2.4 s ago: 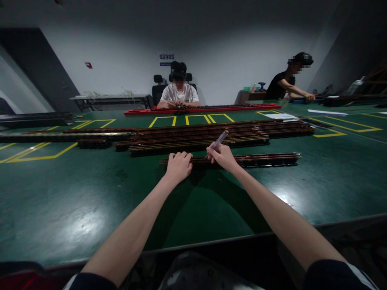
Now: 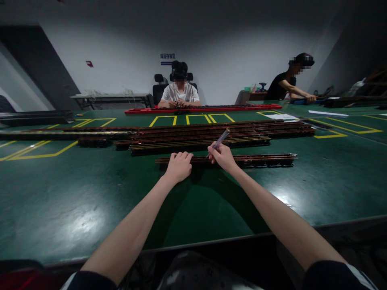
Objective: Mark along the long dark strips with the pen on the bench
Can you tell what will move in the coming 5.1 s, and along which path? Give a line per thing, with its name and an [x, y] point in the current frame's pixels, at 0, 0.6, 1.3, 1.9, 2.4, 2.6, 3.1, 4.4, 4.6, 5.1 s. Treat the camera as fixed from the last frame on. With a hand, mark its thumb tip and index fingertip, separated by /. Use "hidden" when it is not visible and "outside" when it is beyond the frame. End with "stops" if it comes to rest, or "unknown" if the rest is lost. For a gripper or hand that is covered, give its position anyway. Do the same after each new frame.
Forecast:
left hand: [190, 162]/[193, 156] [194, 164]/[193, 157] [197, 163]/[192, 157] [197, 164]/[193, 157] [197, 164]/[193, 158] [197, 164]/[192, 157] [197, 164]/[193, 157] [198, 163]/[191, 158] [197, 163]/[191, 158] [194, 162]/[191, 157]

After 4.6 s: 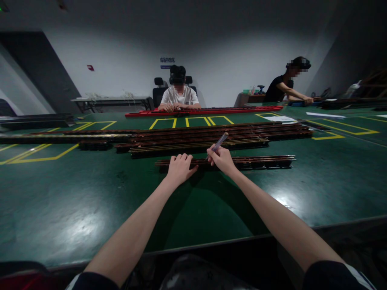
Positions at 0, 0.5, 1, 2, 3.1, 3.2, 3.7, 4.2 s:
short bundle of dark glossy strips: [224, 164] [221, 164] [218, 164] [213, 164] stops
left hand: [197, 165]/[191, 160] [194, 165]/[191, 159] [190, 163]/[192, 158] [187, 163]/[192, 158] [193, 165]/[193, 159] [194, 165]/[193, 159] [198, 165]/[191, 159] [199, 165]/[190, 160]

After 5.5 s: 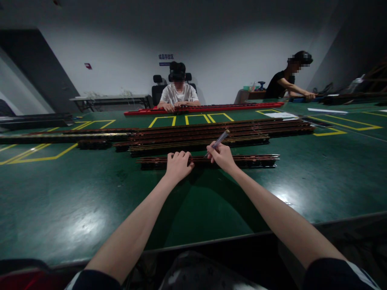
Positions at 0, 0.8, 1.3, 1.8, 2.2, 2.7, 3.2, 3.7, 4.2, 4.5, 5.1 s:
short bundle of dark glossy strips: [209, 163] [201, 162] stops

